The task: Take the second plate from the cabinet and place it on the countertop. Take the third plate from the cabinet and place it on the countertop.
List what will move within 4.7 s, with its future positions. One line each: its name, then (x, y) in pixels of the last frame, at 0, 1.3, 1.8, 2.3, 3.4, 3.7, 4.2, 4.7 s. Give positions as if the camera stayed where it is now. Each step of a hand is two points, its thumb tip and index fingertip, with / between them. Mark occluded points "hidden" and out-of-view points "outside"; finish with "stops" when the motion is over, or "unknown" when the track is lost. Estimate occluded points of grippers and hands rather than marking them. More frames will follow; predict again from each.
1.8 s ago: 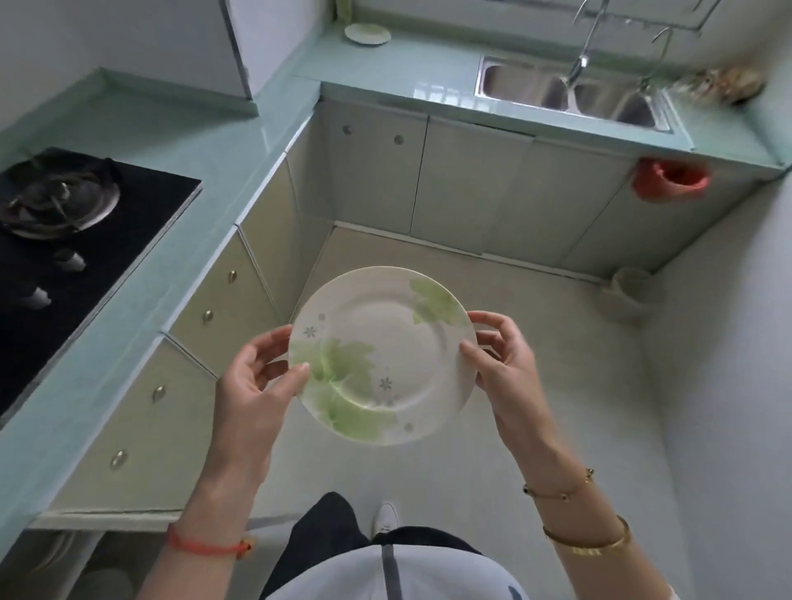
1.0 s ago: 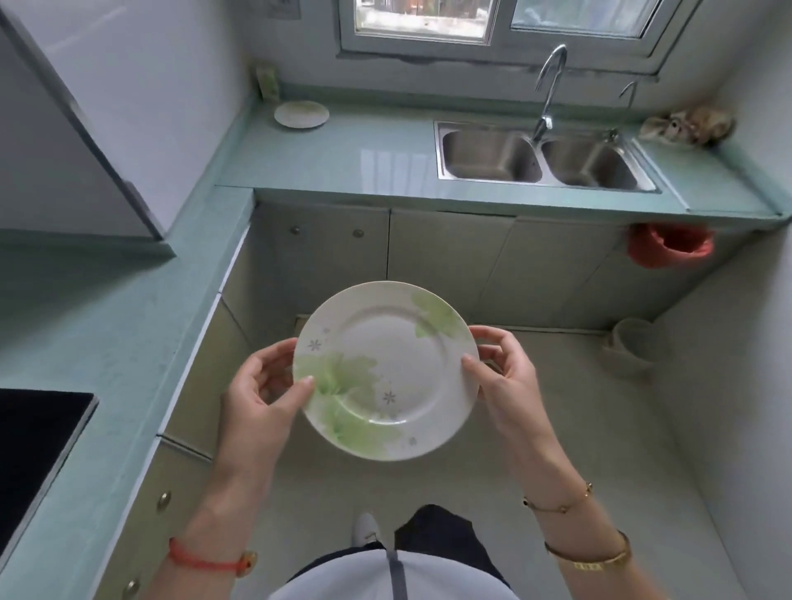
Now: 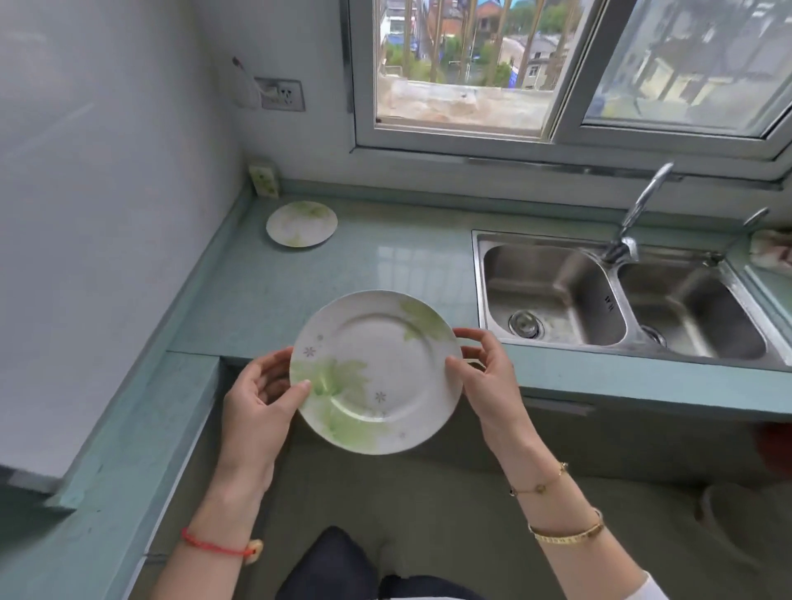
white plate with green leaf pattern: (376, 372) (399, 232) (399, 239) (398, 240) (398, 240) (398, 240) hidden hidden
left hand: (306, 386)/(292, 350) (366, 237)/(365, 222) (369, 244)/(366, 229) (358, 229)/(348, 220) (256, 396)/(226, 385) outside unknown
right hand: (448, 361)/(449, 334) (433, 233)/(433, 221) (430, 238)/(432, 229) (428, 227)/(435, 224) (313, 303)/(297, 298) (268, 492)/(244, 494) outside unknown

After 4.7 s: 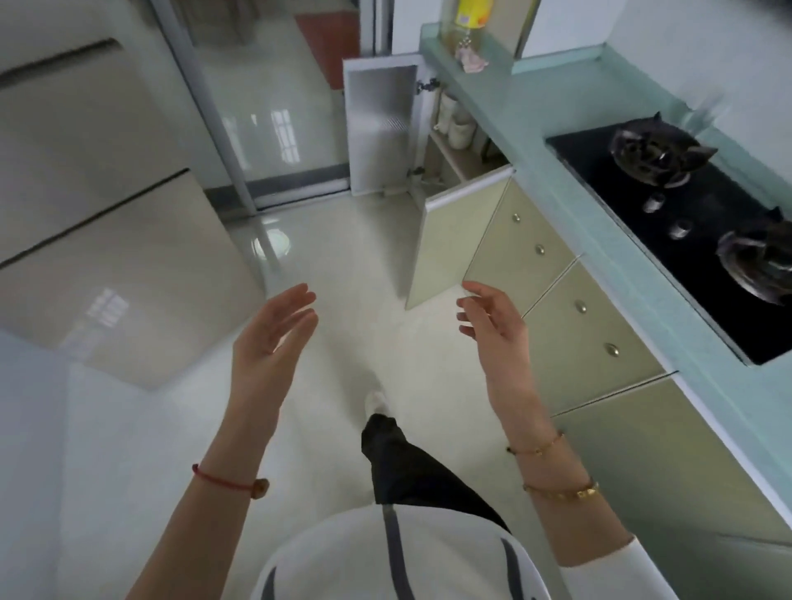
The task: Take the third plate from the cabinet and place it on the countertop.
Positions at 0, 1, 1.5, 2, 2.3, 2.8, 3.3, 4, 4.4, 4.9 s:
white plate with green leaf pattern: hidden (463, 222) (463, 222) (463, 222) (463, 222) (463, 222) (463, 224) (464, 227) (446, 211) (429, 169)
left hand: (314, 318)/(309, 288) (293, 56)/(293, 42) (351, 23)/(356, 9) (408, 42)/(416, 37) (427, 79)/(434, 79) (436, 176)/(441, 172) (450, 217)/(453, 212) (450, 219)/(455, 218) (432, 202)/(438, 197) (411, 159)/(423, 154)
right hand: (467, 305)/(462, 288) (362, 81)/(365, 73) (397, 65)/(403, 62) (440, 83)/(445, 82) (453, 125)/(458, 126) (454, 205)/(458, 207) (465, 235)/(469, 237) (472, 238)/(472, 240) (454, 225)/(461, 224) (437, 186)/(445, 187)

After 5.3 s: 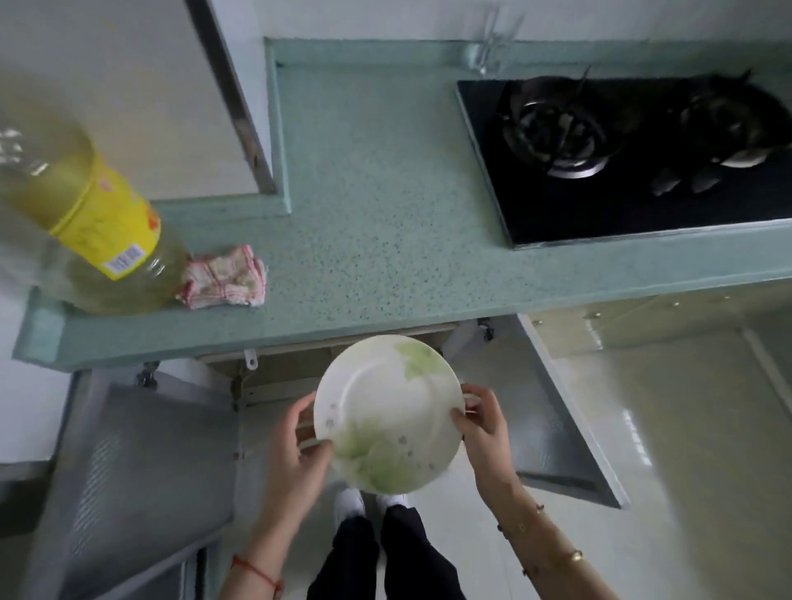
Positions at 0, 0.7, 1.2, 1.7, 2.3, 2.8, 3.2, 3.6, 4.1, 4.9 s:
white plate with green leaf pattern: (390, 413) outside outside outside outside outside outside outside outside outside
left hand: (327, 449)/(322, 400) (712, 478)/(745, 384) outside outside outside outside outside outside outside outside
right hand: (454, 420)/(455, 396) outside outside outside outside outside outside outside outside outside

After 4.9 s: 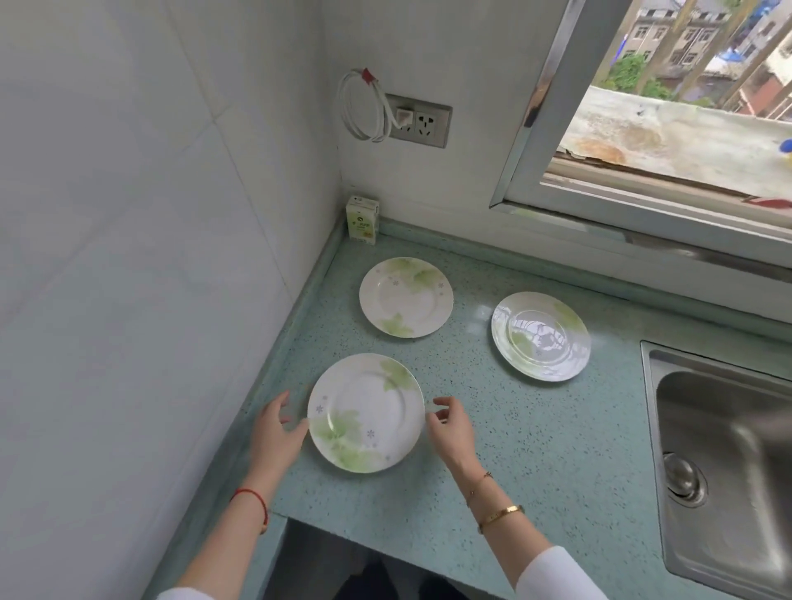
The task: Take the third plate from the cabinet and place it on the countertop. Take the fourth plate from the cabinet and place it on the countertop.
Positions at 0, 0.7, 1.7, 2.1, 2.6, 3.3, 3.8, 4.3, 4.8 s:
left hand: (308, 420)/(289, 390) outside unknown
right hand: (431, 412)/(434, 401) (403, 590)/(390, 582) unknown

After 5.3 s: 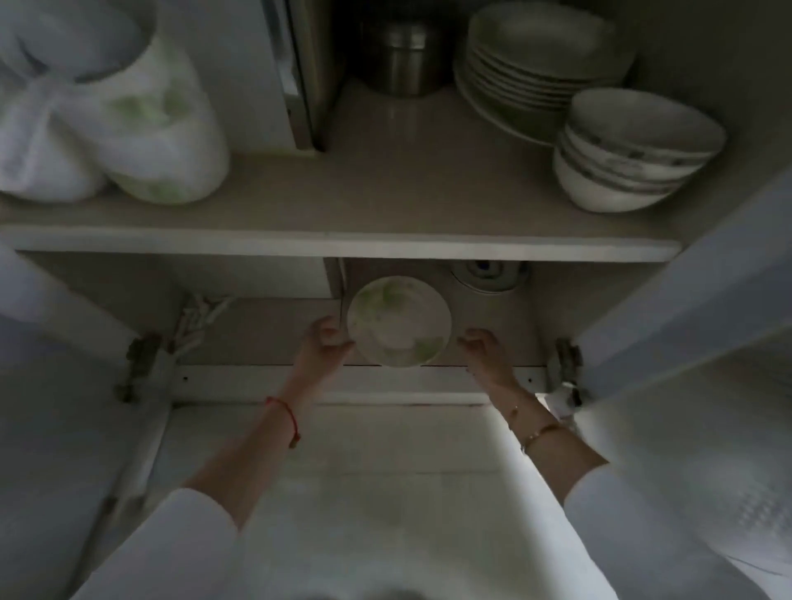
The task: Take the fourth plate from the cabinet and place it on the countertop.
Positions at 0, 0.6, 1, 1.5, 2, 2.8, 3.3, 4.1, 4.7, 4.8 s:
white plate with green leaf pattern: (398, 322) (398, 322) (392, 330) (367, 388) hidden hidden hidden hidden hidden hidden
left hand: (352, 346)/(328, 325) (360, 333)/(360, 319) (347, 344)/(358, 317) (271, 419)/(272, 356) unknown
right hand: (455, 340)/(461, 337) (445, 319)/(445, 311) (444, 335)/(442, 319) (459, 389)/(461, 351) unknown

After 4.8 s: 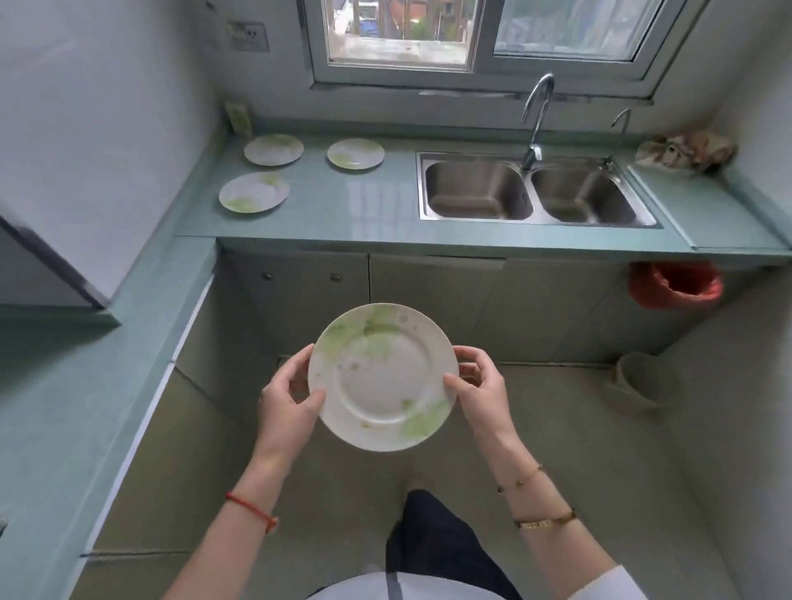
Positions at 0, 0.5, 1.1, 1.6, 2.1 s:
white plate with green leaf pattern: (384, 376) (369, 219) (345, 186) (339, 191) (339, 192)
left hand: (318, 398)/(316, 348) (329, 238)/(322, 207) (315, 196)/(310, 180) (311, 197)/(311, 185) (311, 197)/(306, 186)
right hand: (447, 380)/(447, 355) (410, 213)/(410, 199) (380, 184)/(377, 178) (370, 190)/(370, 187) (371, 190)/(372, 189)

